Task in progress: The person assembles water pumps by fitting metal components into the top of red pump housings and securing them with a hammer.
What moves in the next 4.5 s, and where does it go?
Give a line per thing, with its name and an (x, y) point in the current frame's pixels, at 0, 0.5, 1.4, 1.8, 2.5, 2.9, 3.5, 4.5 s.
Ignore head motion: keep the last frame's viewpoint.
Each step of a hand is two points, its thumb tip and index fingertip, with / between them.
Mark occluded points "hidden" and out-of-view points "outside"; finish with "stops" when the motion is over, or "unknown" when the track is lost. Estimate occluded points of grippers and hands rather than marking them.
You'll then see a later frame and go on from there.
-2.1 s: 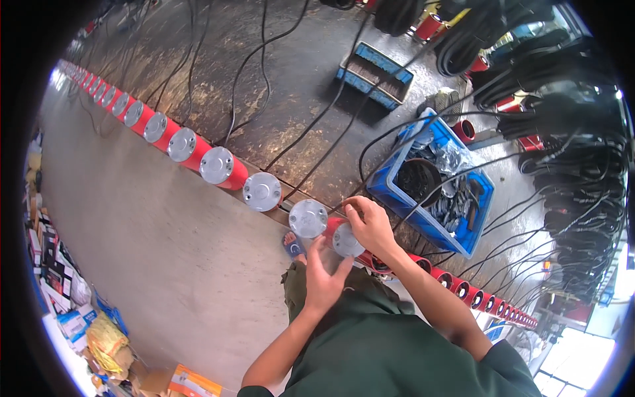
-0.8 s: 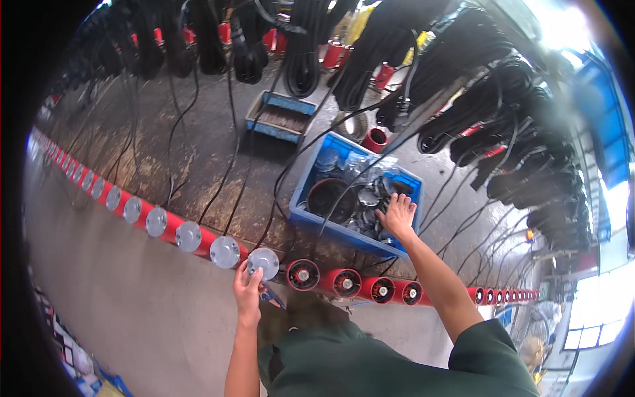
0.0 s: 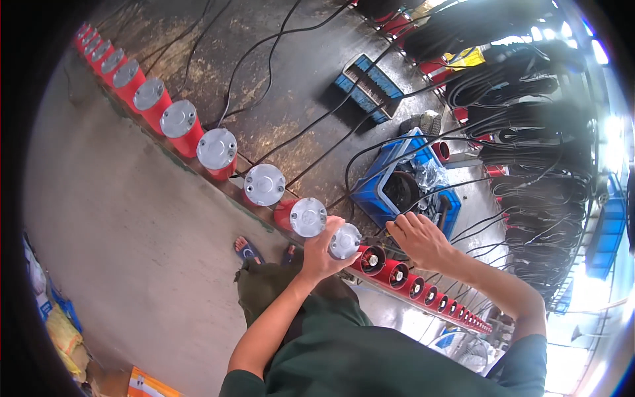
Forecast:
dark-handled pliers: (389, 231) (383, 259) (368, 235) (362, 240) (368, 234) (357, 252) (361, 235) (442, 225)
left hand: (357, 253)/(343, 222) (361, 253)/(348, 223) (362, 252)/(348, 222) (365, 251)/(351, 219) (366, 254)/(353, 221) (364, 252)/(350, 217) (360, 253)/(346, 219) (486, 321)/(500, 286)
right hand: (404, 245)/(392, 225) (407, 259)/(394, 243) (398, 237)/(379, 218) (385, 267)/(382, 254) (400, 249)/(389, 231) (367, 287)/(370, 286) (383, 265)/(379, 247) (424, 220)/(443, 208)

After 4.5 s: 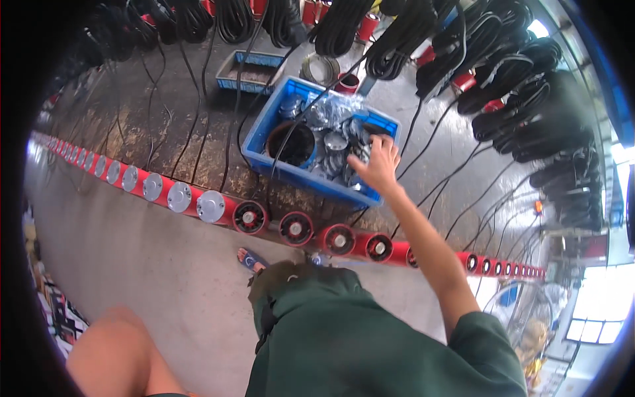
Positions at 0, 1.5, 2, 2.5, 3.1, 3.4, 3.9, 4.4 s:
left hand: (156, 231)/(158, 175) (151, 220)/(156, 192) (158, 218)/(161, 200) (162, 227)/(162, 216) (277, 294)/(278, 292) (280, 269)/(276, 271) (284, 258)/(284, 261) (283, 253)/(279, 257)

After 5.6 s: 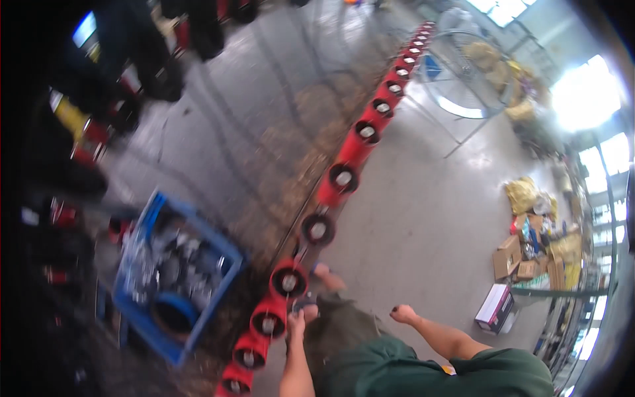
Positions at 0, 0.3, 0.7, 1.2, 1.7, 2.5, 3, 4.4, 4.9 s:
round silver pump cap: hidden hidden hidden hidden (189, 267) outside (197, 340) outside outside
left hand: (301, 308)/(299, 311) (290, 338)/(288, 340) (291, 379)/(288, 373) (190, 263)/(176, 262) (198, 266)/(174, 270) outside (209, 356)/(175, 325) outside/(242, 391) outside
right hand: (389, 314)/(392, 313) (387, 314)/(389, 313) (372, 276)/(373, 271) (236, 295)/(230, 285) (201, 277)/(194, 272) (172, 308)/(170, 303) (186, 300)/(181, 291) (186, 284)/(185, 281) (182, 281)/(179, 279)

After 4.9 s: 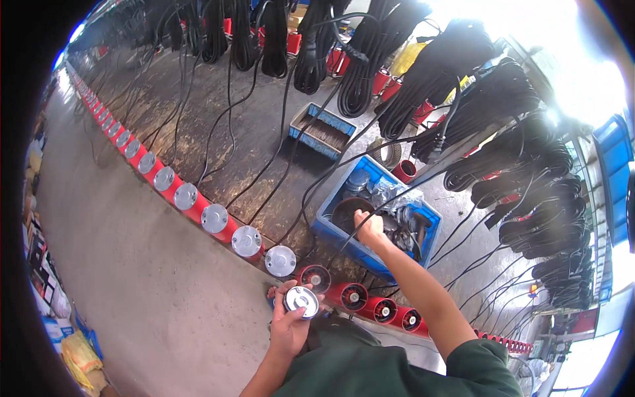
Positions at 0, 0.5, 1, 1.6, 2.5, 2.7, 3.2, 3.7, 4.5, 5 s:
round silver pump cap: (301, 303) (283, 302) (280, 304) (280, 305) (288, 303) (289, 302) (303, 307) (320, 282) stops
left hand: (303, 310)/(294, 283) (284, 307)/(275, 282) (277, 306)/(270, 284) (276, 306)/(270, 285) (286, 304)/(280, 283) (287, 304)/(282, 283) (298, 310)/(292, 292) (322, 303)/(302, 266) stops
right hand: (360, 222)/(361, 219) (371, 225)/(372, 222) (358, 260)/(356, 262) (319, 289)/(317, 277) (316, 289)/(316, 274) (315, 290)/(315, 273) (314, 322)/(316, 307) (335, 282)/(337, 279) (329, 286)/(331, 280) (334, 284)/(332, 274)

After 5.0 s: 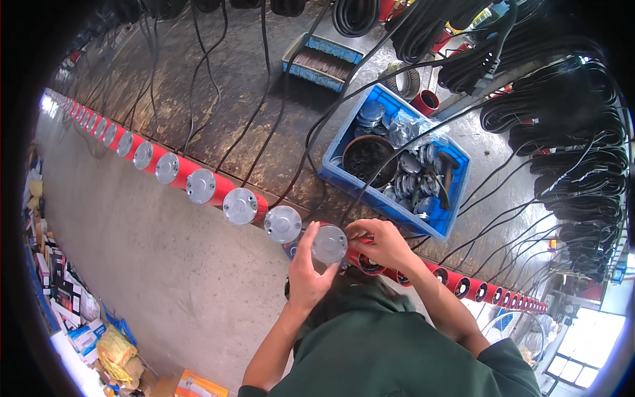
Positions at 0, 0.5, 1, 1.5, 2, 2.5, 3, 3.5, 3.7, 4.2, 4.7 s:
dark-handled pliers: (440, 190) (440, 190) (440, 190) (440, 190) (440, 190) (440, 190) (440, 190) (440, 190) (435, 180) (509, 227) (390, 240)
round silver pump cap: (328, 244) (327, 243) (327, 243) (328, 242) (329, 241) (341, 247) (335, 253) (320, 236) (319, 234) (334, 238) (339, 242)
left hand: (334, 262)/(315, 227) (332, 261)/(321, 233) (332, 261)/(326, 234) (332, 262)/(328, 237) (335, 263)/(327, 234) (347, 258)/(319, 228) (350, 262)/(327, 231) (320, 245)/(307, 223) (319, 245)/(305, 228) (353, 251)/(323, 214) (355, 252)/(332, 223)
right hand: (350, 244)/(347, 231) (347, 246)/(343, 234) (348, 245)/(344, 234) (348, 243)/(344, 233) (344, 232)/(343, 223) (324, 219)/(322, 217) (326, 221)/(321, 219) (402, 183)/(410, 176) (428, 184)/(435, 179) (524, 235)/(521, 221) (403, 253)/(389, 224)

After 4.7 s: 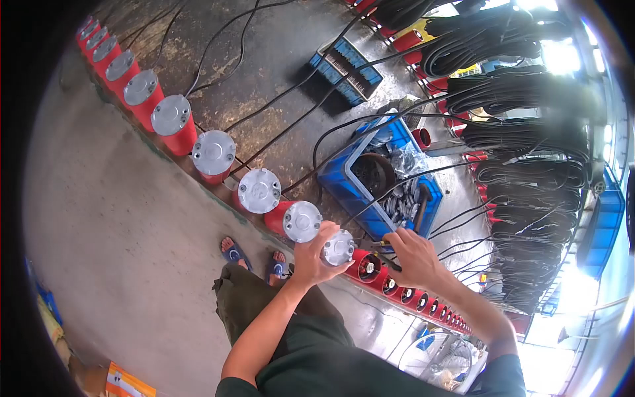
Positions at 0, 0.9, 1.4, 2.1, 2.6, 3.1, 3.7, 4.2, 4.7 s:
dark-handled pliers: (387, 252) (357, 241) (383, 245) (378, 239) (377, 260) (379, 256) hidden hidden hidden
round silver pump cap: (337, 248) (340, 246) (340, 246) (339, 246) (340, 246) (339, 246) (328, 242) (379, 261) (379, 261)
bunch of black power cords: hidden hidden hidden hidden hidden hidden (458, 258) (460, 239) (457, 268)
left hand: (349, 259)/(338, 228) (355, 259)/(343, 225) (356, 260)/(342, 227) (355, 259)/(341, 226) (353, 258)/(341, 226) (349, 260)/(339, 227) (326, 255)/(313, 217) (440, 237)/(433, 215) (444, 265)/(438, 267)
right hand: (394, 265)/(388, 238) (383, 280)/(380, 255) (415, 259)/(396, 239) (404, 233)/(388, 223) (401, 276)/(396, 269) (395, 280)/(392, 270) (404, 240)/(420, 217) (437, 242)/(441, 228) (397, 208)/(395, 213)

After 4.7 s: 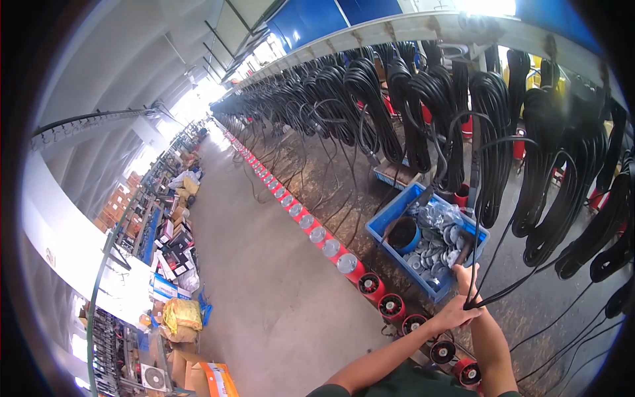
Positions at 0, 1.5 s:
large blue parts crate: (427, 240) (506, 311)
bunch of black power cords: (474, 304) (558, 350)
left hand: (482, 309)/(475, 314) (515, 346)/(514, 339)
right hand: (455, 264)/(458, 270) (534, 338)/(539, 340)

